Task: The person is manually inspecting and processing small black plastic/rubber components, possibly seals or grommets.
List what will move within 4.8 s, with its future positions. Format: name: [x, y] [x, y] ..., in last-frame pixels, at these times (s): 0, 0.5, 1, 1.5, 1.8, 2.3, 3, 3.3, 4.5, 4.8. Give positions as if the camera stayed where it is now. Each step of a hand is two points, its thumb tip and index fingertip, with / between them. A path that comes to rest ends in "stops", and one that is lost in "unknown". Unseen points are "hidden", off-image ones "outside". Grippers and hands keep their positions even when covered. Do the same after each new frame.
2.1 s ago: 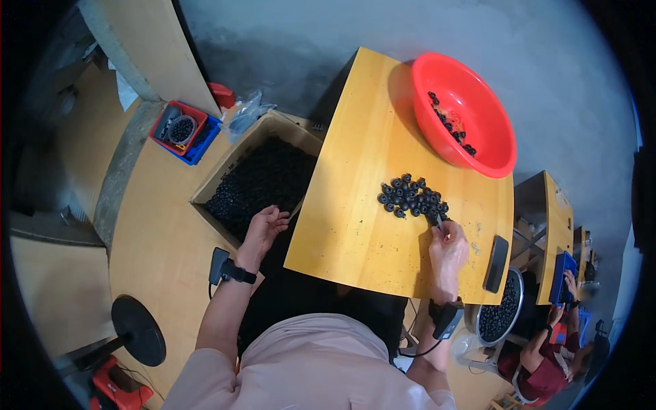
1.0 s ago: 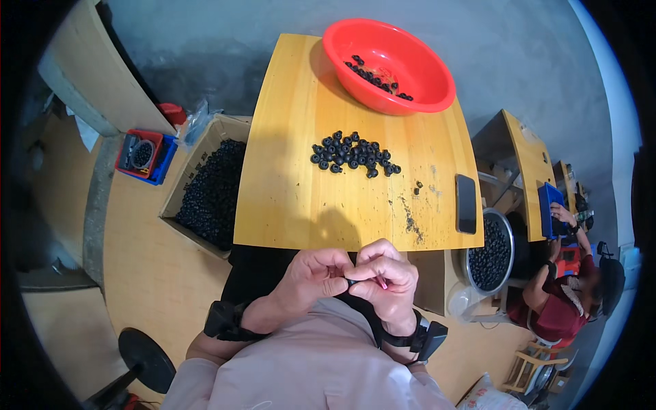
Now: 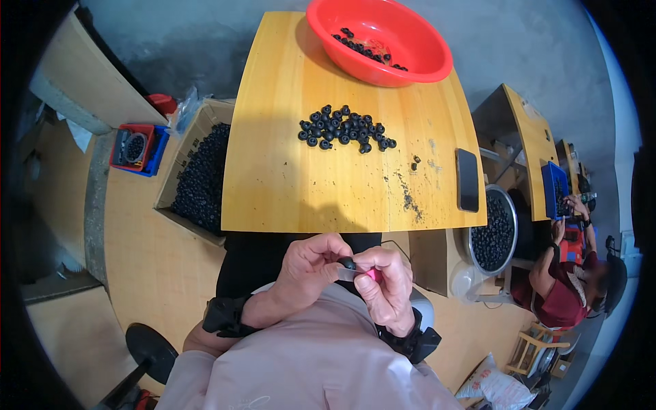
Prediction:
small knife with pink handle: [361, 275] [362, 277] [363, 278] [389, 245] [367, 276] [407, 166] [367, 211] [356, 251] [364, 274] [357, 277]
black rubber grommet: [347, 263] [349, 266] [350, 267] [343, 276] [336, 277] [217, 199] hidden hidden hidden hidden
black rubber grommet: [392, 143] [392, 143] [392, 143] [392, 143] [392, 143] [392, 143] [344, 202] [328, 248] [345, 265] [345, 265]
left hand: [350, 268]/[349, 263] [353, 271]/[351, 267] [351, 272]/[354, 266] [348, 280]/[344, 278] [342, 283]/[342, 277] [213, 200]/[224, 199] [229, 192]/[235, 188] [323, 248]/[322, 246] [346, 271]/[349, 260] [343, 272]/[349, 262]
right hand: [356, 275]/[362, 260] [356, 278]/[361, 263] [358, 279]/[364, 265] [382, 248]/[376, 235] [332, 284]/[351, 277] [391, 162]/[395, 159] [344, 214]/[349, 199] [323, 260]/[332, 241] [360, 279]/[361, 257] [351, 282]/[353, 258]

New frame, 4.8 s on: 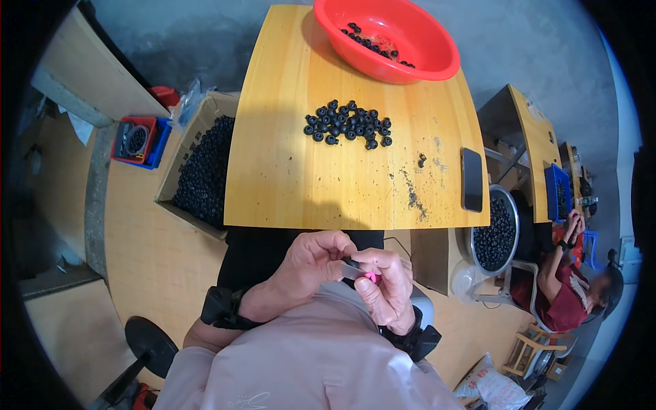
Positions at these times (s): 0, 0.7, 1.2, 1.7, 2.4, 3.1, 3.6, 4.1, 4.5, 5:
small knife with pink handle: [362, 275] [386, 210] [372, 272] [361, 242] [403, 149] [379, 262] [382, 254] [363, 274] [358, 275] [392, 208]
black rubber grommet: [351, 262] [341, 294] [330, 271] [303, 260] hidden hidden hidden hidden hidden hidden
black rubber grommet: [386, 141] [386, 141] [386, 141] [386, 141] [390, 152] [346, 258] [348, 267] [346, 259] [346, 263] [329, 269]
left hand: [348, 270]/[354, 260] [346, 298]/[346, 294] [334, 275]/[331, 271] [304, 265]/[305, 257] [222, 186]/[224, 167] [340, 260]/[345, 253] [347, 271]/[350, 264] [345, 267]/[347, 259] [350, 270]/[349, 263] [337, 278]/[335, 274]
right hand: [355, 279]/[358, 256] [385, 219]/[385, 210] [340, 292]/[343, 261] [331, 232]/[338, 238] [387, 156]/[395, 156] [339, 271]/[348, 254] [349, 264]/[354, 257] [361, 272]/[361, 250] [353, 278]/[358, 260] [394, 214]/[391, 206]

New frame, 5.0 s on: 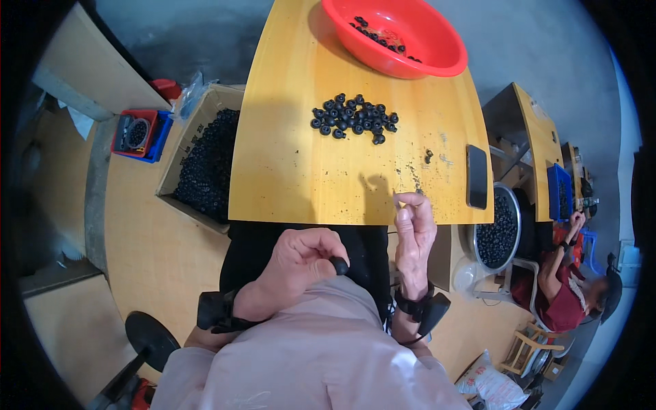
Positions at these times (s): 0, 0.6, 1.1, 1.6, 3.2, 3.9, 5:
small knife with pink handle: [399, 203] [350, 247] [386, 140] [363, 230] [364, 273] [383, 206] [408, 148]
black rubber grommet: [338, 265] [314, 255] [222, 165] hidden hidden hidden hidden
black rubber grommet: [378, 139] [378, 139] [377, 137] [324, 226] [352, 260] [355, 300] [210, 174]
left hand: [345, 274]/[343, 270] [322, 262]/[320, 257] [220, 172]/[222, 165] [312, 237]/[320, 229] [353, 268]/[353, 261] [357, 304]/[358, 300] [214, 182]/[217, 177]
right hand: [401, 208]/[398, 201] [320, 242]/[327, 248] [380, 143]/[390, 142] [322, 239]/[331, 213] [362, 277]/[364, 253] [389, 212]/[389, 202] [397, 145]/[401, 145]

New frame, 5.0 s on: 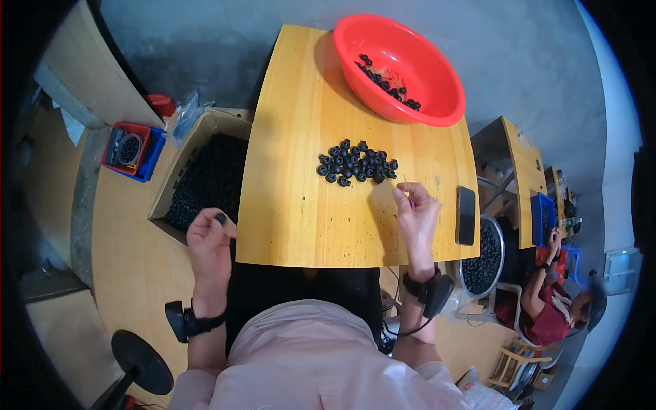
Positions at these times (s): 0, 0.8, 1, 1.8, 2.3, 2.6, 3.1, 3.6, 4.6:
small knife with pink handle: [407, 195] [375, 284] [383, 293] [392, 309] [394, 301] [375, 312] [375, 317] [383, 276] [400, 167]
black rubber grommet: [391, 174] [349, 270] [359, 284] [362, 305] [361, 302] [364, 302] [367, 306] [353, 305] hidden
left hand: [223, 225]/[226, 220] [343, 277]/[345, 262] [353, 289]/[356, 275] [365, 314]/[366, 305] [365, 311]/[366, 304] [367, 310]/[370, 302] [370, 315]/[372, 306] [356, 314]/[356, 307] [221, 210]/[212, 192]
right hand: [397, 192]/[400, 191] [345, 280]/[358, 267] [355, 294]/[367, 278] [362, 317]/[368, 301] [384, 311]/[377, 291] [374, 316]/[375, 296] [374, 319]/[374, 300] [382, 277]/[376, 261] [393, 165]/[397, 162]

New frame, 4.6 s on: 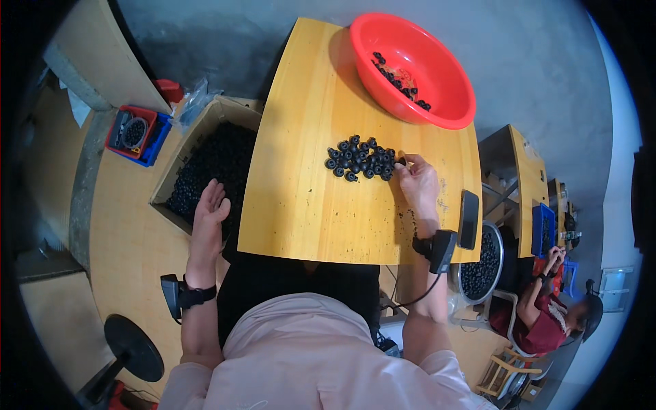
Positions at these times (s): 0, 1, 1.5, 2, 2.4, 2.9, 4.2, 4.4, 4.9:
small knife with pink handle: [408, 167] [389, 300] [398, 301] [377, 309] [378, 316] [380, 318] [393, 253] [401, 198] [400, 196]
black rubber grommet: [402, 162] [362, 296] [372, 310] [376, 302] [380, 310] [384, 314] [320, 288] [230, 214] hidden
left hand: [226, 197]/[218, 179] [361, 301]/[362, 292] [367, 310]/[365, 304] [366, 304]/[371, 294] [369, 312]/[373, 303] [373, 316]/[376, 309] [315, 288]/[317, 283] [228, 215]/[233, 212] [227, 203]/[228, 191]
right hand: [401, 165]/[406, 162] [353, 303]/[363, 288] [367, 311]/[369, 296] [374, 314]/[377, 295] [375, 320]/[377, 303] [377, 324]/[379, 306] [369, 244]/[371, 251] [391, 195]/[395, 195] [384, 193]/[389, 188]

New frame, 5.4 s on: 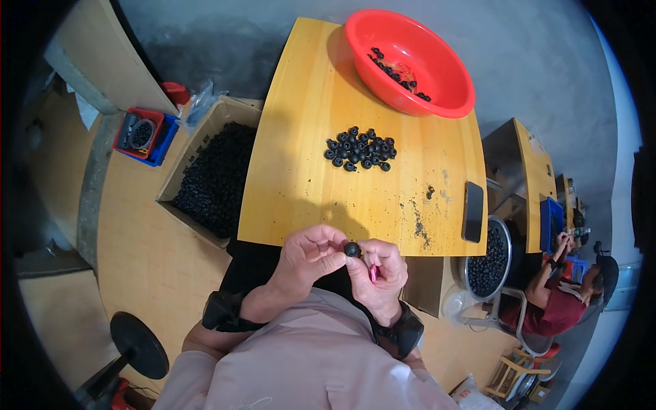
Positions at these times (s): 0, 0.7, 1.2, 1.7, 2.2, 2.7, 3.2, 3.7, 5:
small knife with pink handle: [372, 271] [386, 290] [391, 294] [392, 288] [371, 293] [374, 297] [375, 298] [376, 298] [382, 297]
black rubber grommet: [352, 249] [368, 274] [369, 285] [365, 287] [369, 283] [373, 288] [373, 290] [375, 290] [353, 296]
left hand: [344, 258]/[346, 245] [363, 275]/[363, 265] [362, 287]/[366, 280] [362, 290]/[366, 285] [361, 288]/[366, 282] [367, 291]/[367, 287] [365, 297]/[371, 287] [367, 294]/[375, 286] [353, 297]/[357, 290]
right hand: [345, 255]/[360, 246] [358, 278]/[371, 263] [359, 294]/[370, 278] [368, 287]/[373, 281] [371, 297]/[370, 278] [369, 299]/[371, 283] [370, 302]/[371, 285] [371, 302]/[372, 284] [349, 297]/[359, 290]

